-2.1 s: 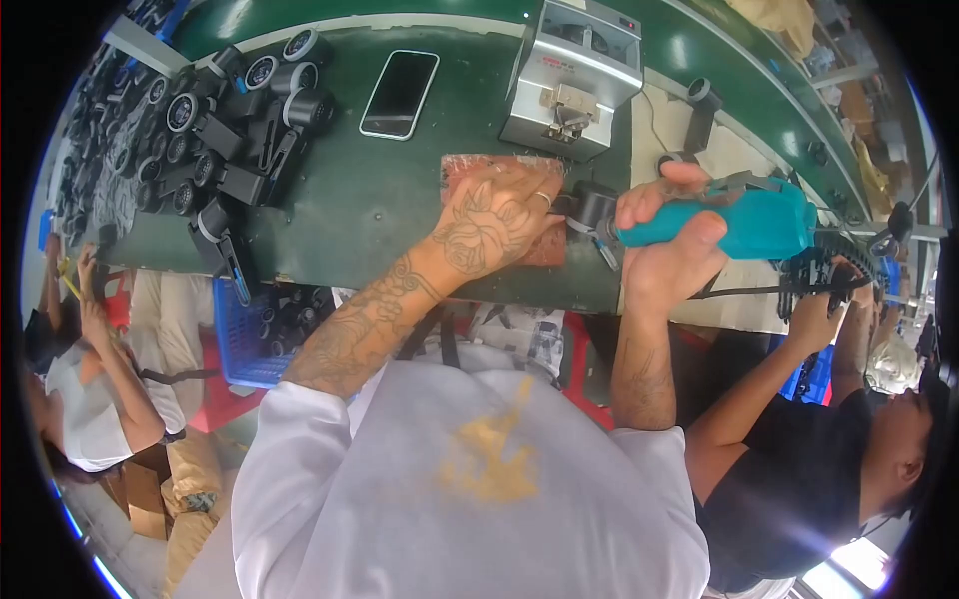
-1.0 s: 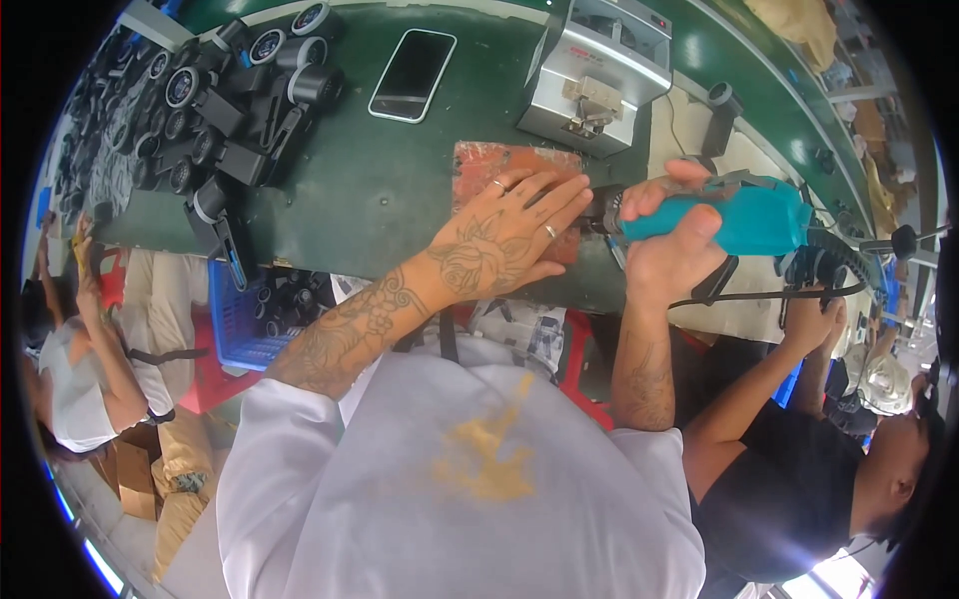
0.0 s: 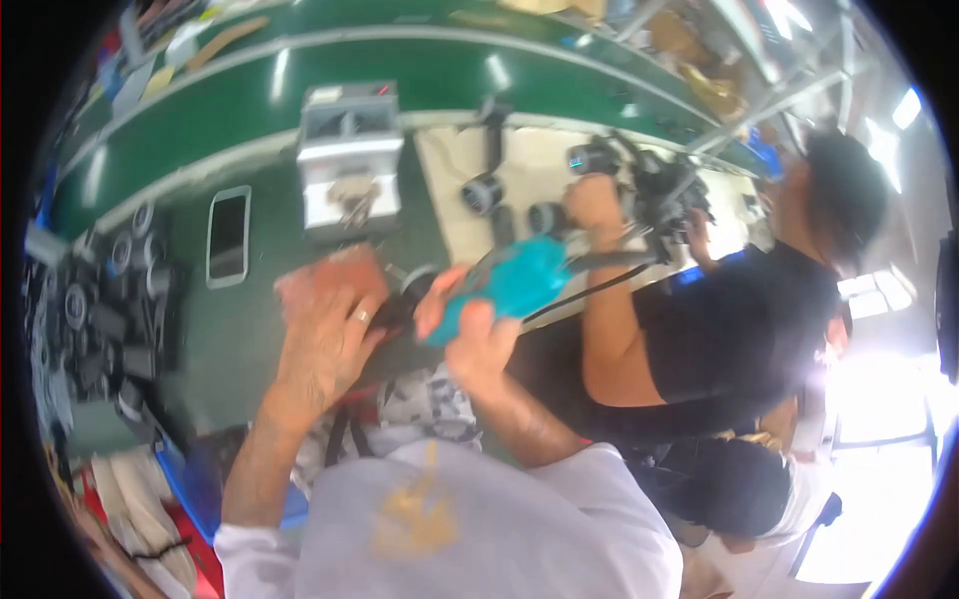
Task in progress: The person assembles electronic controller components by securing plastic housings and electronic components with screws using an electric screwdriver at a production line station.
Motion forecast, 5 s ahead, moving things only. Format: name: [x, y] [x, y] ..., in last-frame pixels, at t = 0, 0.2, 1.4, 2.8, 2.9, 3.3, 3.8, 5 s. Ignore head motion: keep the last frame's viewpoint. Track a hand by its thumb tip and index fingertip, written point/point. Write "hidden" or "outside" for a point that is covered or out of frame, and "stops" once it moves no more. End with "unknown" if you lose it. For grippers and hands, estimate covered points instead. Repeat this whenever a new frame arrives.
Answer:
teal electric screwdriver: [502, 288] [483, 325] [550, 334] [359, 159] [411, 172] [412, 186] [403, 191] [415, 214]
black round-headed device: [402, 299] [381, 300] hidden hidden hidden hidden hidden hidden
black round-headed device: [489, 207] [489, 207] [475, 213] [344, 289] [360, 284] stops
left hand: [376, 337]/[367, 305] [367, 332]/[343, 308] [512, 231]/[487, 225] [356, 302]/[342, 268] [367, 302]/[352, 265] [368, 297]/[353, 265] [367, 297]/[353, 263] [357, 292]/[356, 263]
right hand: [478, 311]/[439, 280] [467, 355]/[428, 322] [537, 363]/[495, 325] [321, 178]/[322, 186] [369, 184]/[365, 181] [375, 193]/[367, 188] [366, 203]/[365, 208] [384, 223]/[376, 220]

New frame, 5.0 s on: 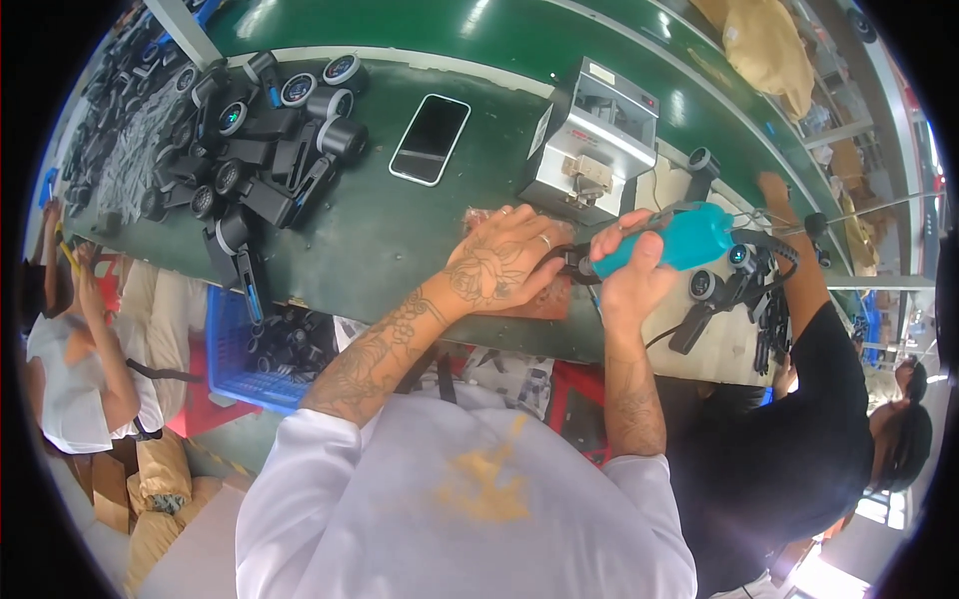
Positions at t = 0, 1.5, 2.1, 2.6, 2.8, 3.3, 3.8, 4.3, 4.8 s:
teal electric screwdriver: [671, 243] [691, 389] [698, 360] [689, 293] [683, 295] [703, 243] [673, 164] [677, 213] [665, 216]
black round-headed device: [700, 174] [703, 168] [667, 256] [574, 282] [573, 286] [574, 277] [575, 265] stops
left hand: [555, 263]/[569, 237] [718, 200]/[706, 170] [657, 279]/[658, 256] [550, 303]/[557, 278] [553, 304]/[561, 275] [562, 286]/[566, 255] [564, 278]/[569, 244] [559, 277]/[563, 240] [560, 276]/[560, 241]
right hand: [649, 234]/[626, 220] [678, 403]/[655, 358] [678, 358]/[666, 333] [687, 309]/[644, 247] [684, 311]/[638, 249] [709, 248]/[658, 198] [655, 151]/[632, 143] [658, 201]/[631, 186] [648, 206]/[617, 202]

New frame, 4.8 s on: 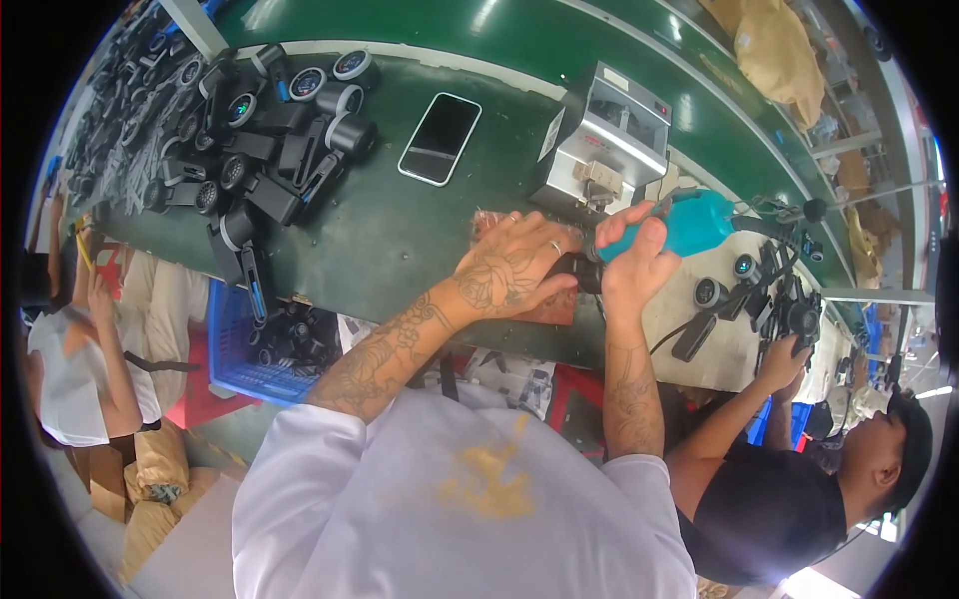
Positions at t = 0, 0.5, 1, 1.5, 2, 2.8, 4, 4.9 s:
teal electric screwdriver: [674, 229] [684, 174] [682, 177] [689, 253] [677, 265] [677, 390] [710, 362] [679, 171]
black round-headed device: hidden [723, 250] [723, 250] [723, 250] [723, 250] [723, 250] [643, 291] [579, 273]
left hand: [567, 283]/[568, 248] [564, 275]/[570, 249] [563, 272]/[572, 250] [562, 272]/[573, 248] [563, 274]/[575, 248] [215, 115]/[200, 109] [614, 311]/[620, 285] [571, 282]/[568, 249]
right hand: [659, 219]/[627, 213] [663, 158]/[639, 152] [658, 163]/[642, 155] [680, 246]/[647, 218] [660, 260]/[635, 243] [687, 395]/[646, 348] [711, 373]/[680, 330] [662, 157]/[634, 153]

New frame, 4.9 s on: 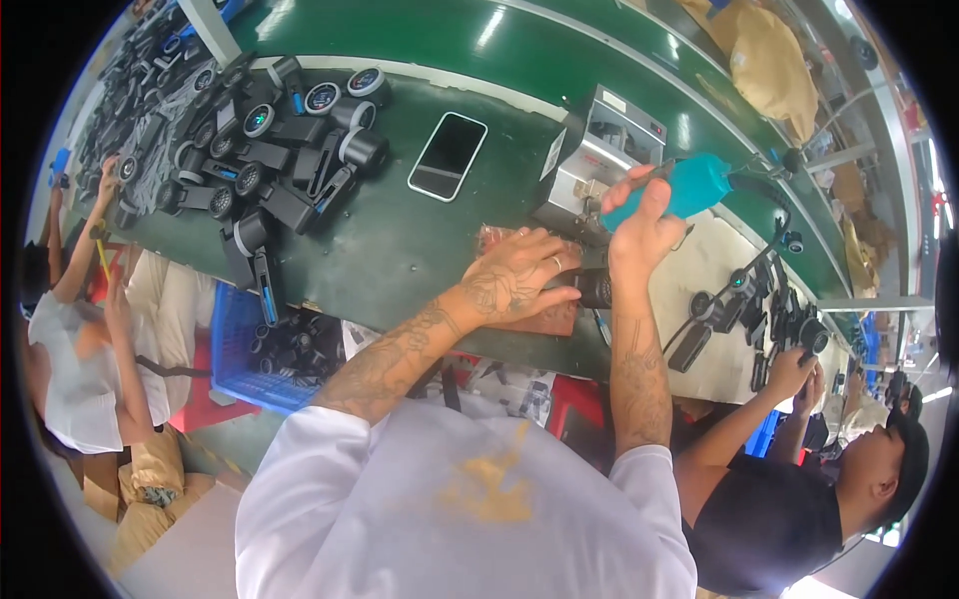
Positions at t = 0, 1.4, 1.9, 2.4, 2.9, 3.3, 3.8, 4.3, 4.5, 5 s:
teal electric screwdriver: [676, 190] [678, 199] [685, 273] [676, 281] [710, 364] [666, 383] [679, 432] [707, 360] [711, 250] [675, 196]
black round-headed device: [581, 286] [581, 288] [580, 285] [580, 286] [582, 283] [271, 73] [296, 11] stops
black round-headed device: [694, 329] [694, 329] [694, 329] [694, 329] [694, 329] [694, 329] [699, 317] [588, 293] [586, 288] [578, 281]
left hand: [573, 295]/[570, 264] [570, 289]/[573, 259] [569, 290]/[574, 258] [568, 289]/[581, 263] [547, 312]/[555, 292] [306, 77]/[298, 59] [705, 350]/[699, 326] [577, 306]/[579, 284] [577, 295]/[574, 268] [572, 296]/[571, 259]
right hand: [660, 177]/[634, 174] [661, 184]/[643, 175] [678, 269]/[645, 242] [663, 278]/[636, 262] [730, 377]/[692, 323] [656, 399]/[635, 357] [669, 447]/[646, 400] [708, 375]/[665, 319] [712, 247]/[675, 209] [664, 183]/[635, 178]

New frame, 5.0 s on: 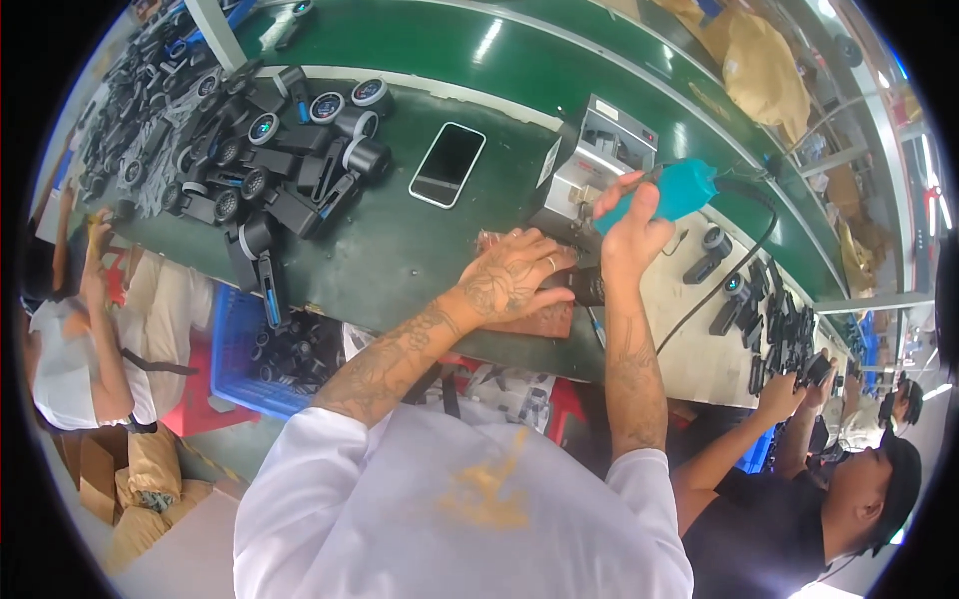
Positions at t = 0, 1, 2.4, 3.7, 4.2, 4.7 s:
teal electric screwdriver: [665, 196] [669, 225] [659, 270] [685, 383] [710, 353] [683, 288]
black round-headed device: [709, 255] [709, 255] [709, 255] [710, 252] [610, 298] [584, 299]
left hand: [568, 297]/[566, 261] [569, 295]/[567, 261] [559, 282]/[564, 260] [711, 270]/[703, 251] [579, 312]/[586, 290] [568, 321]/[562, 299]
right hand: [654, 184]/[627, 181] [656, 211]/[632, 209] [643, 263]/[621, 253] [665, 383]/[661, 361] [712, 359]/[675, 317] [680, 296]/[644, 255]

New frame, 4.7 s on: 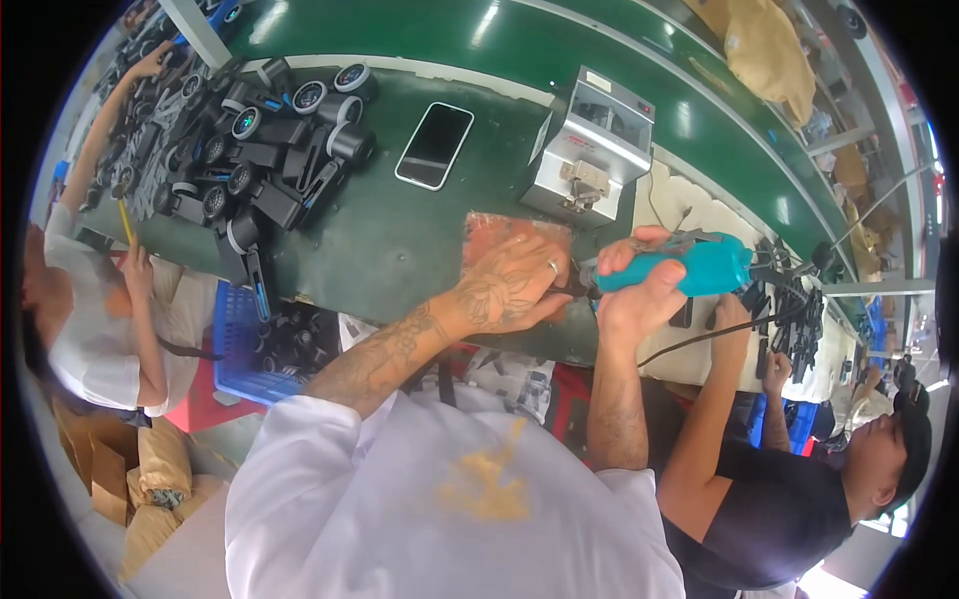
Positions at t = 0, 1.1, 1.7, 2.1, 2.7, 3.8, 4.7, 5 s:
teal electric screwdriver: [680, 267] [685, 267] [661, 170] [675, 215] [661, 220] [674, 239] [685, 286] [694, 365]
black round-headed device: [577, 280] [578, 278] [559, 267] [561, 264] [561, 262] [561, 264] [554, 297] [225, 137]
left hand: [562, 303]/[555, 280] [566, 294]/[569, 270] [564, 282]/[565, 246] [561, 281]/[568, 244] [559, 280]/[566, 245] [557, 271]/[563, 243] [542, 308]/[555, 284] [274, 132]/[270, 122]
right hand: [677, 275]/[639, 231] [682, 275]/[643, 228] [645, 158]/[622, 150] [666, 202]/[632, 185] [647, 214]/[620, 209] [666, 229]/[634, 208] [701, 283]/[654, 253] [704, 377]/[663, 334]

